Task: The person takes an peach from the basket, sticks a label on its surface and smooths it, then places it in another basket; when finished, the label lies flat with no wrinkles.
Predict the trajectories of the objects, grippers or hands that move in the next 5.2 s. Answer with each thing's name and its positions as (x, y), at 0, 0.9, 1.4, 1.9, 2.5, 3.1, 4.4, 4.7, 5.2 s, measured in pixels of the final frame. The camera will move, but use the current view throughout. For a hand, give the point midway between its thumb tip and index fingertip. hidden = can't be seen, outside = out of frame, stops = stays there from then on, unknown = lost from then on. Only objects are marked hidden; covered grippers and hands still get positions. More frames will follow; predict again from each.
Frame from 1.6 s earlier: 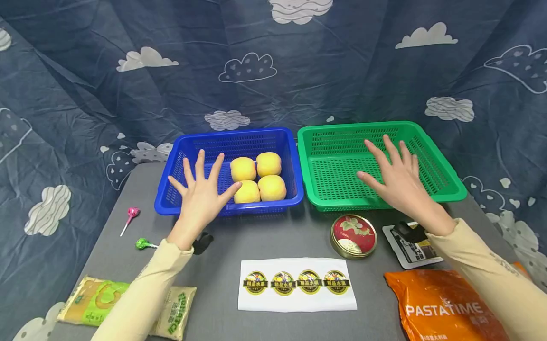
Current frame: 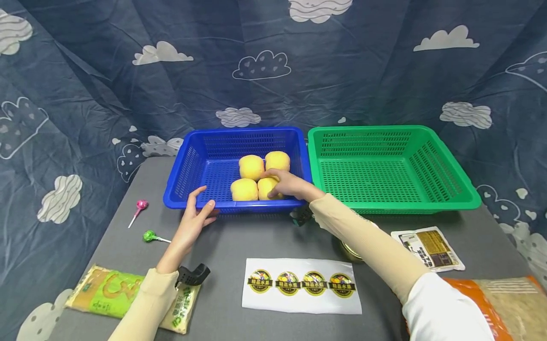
yellow peach: (270, 189) (281, 212) (293, 237) (299, 237) stops
round yellow and black label: (342, 285) (342, 285) (342, 285) (342, 285) (342, 285) (338, 282) (299, 232) stops
left hand: (218, 193) (219, 194) (219, 194) (219, 194) (310, 277) (327, 304) (308, 252) (304, 235) (304, 231)
right hand: (273, 186) (286, 205) (297, 230) (302, 232) (333, 250) (339, 276) (308, 222) (306, 225) (310, 229)

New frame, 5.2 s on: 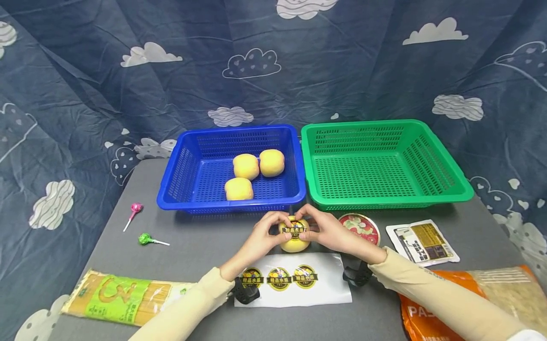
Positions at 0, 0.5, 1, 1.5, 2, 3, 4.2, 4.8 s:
left hand: (299, 229) (295, 229) (296, 227) (297, 226) (300, 226) (299, 229) (298, 231) (315, 236)
right hand: (304, 227) (305, 227) (306, 224) (307, 220) (308, 224) (308, 227) (308, 228) (371, 206)

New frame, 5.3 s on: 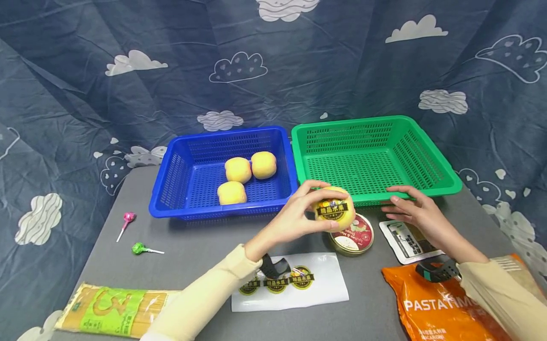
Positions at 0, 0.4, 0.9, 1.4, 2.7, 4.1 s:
yellow peach: (334, 209) (341, 176) (337, 182) (330, 184) stops
yellow peach: (232, 194) (232, 194) (232, 194) (232, 194) (232, 194) (235, 179)
round yellow and black label: (332, 208) (341, 171) (340, 177) (331, 179) stops
left hand: (348, 210) (357, 174) (352, 180) (345, 170) (213, 200) (216, 201)
right hand: (395, 193) (397, 194) (395, 194) (394, 194) (278, 165) (241, 171)

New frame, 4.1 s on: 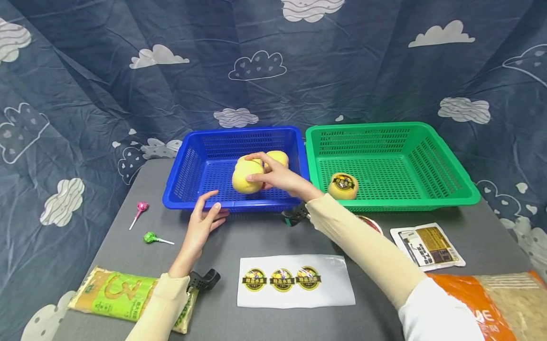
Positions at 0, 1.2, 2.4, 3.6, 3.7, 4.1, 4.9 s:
yellow peach: (248, 176) (296, 231) stops
round yellow and black label: (309, 278) (309, 278) (307, 278) (297, 230) stops
left hand: (227, 198) (227, 198) (302, 280) (299, 232) stops
right hand: (255, 169) (302, 226) (318, 263) (309, 223) (309, 224) (308, 230) (311, 229)

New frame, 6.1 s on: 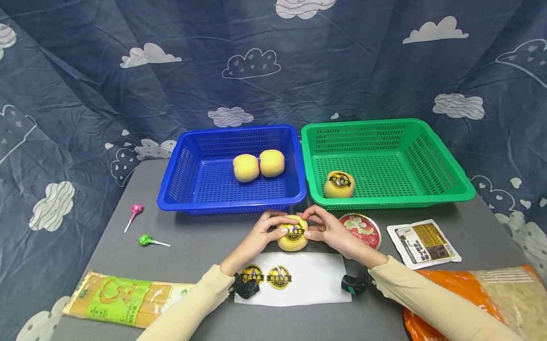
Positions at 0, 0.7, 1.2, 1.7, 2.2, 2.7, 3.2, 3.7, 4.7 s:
yellow peach: (292, 233) (293, 233) (293, 234) (294, 234) (293, 234) (304, 238) (339, 201) (343, 151) (331, 161)
round yellow and black label: (293, 230) (295, 230) (294, 231) (294, 231) (293, 232) (304, 237) (339, 200) (345, 145) (335, 156)
left hand: (299, 225) (300, 225) (299, 225) (299, 223) (304, 228) (317, 237) (351, 199) (359, 144) (351, 142)
right hand: (309, 224) (307, 225) (306, 226) (309, 221) (313, 221) (371, 208) (397, 198) stops

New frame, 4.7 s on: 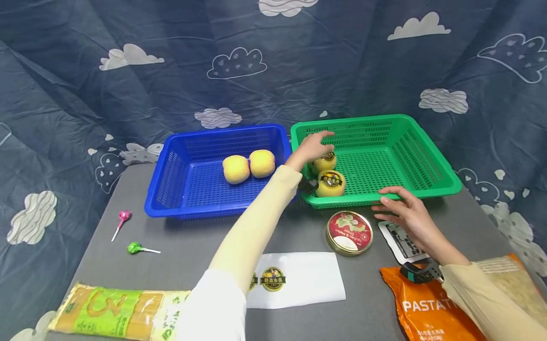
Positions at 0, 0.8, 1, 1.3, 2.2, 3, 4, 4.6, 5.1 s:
yellow peach: (262, 163) (262, 163) (262, 163) (262, 163) (259, 164) (251, 154) (287, 233) stops
left hand: (341, 140) (240, 187) (227, 199) (217, 198) (218, 197) (218, 198) (220, 198) (219, 197) (246, 226)
right hand: (386, 195) (363, 166) (338, 153) (285, 140) (259, 161) (254, 147) (290, 228) (291, 228) (293, 236)

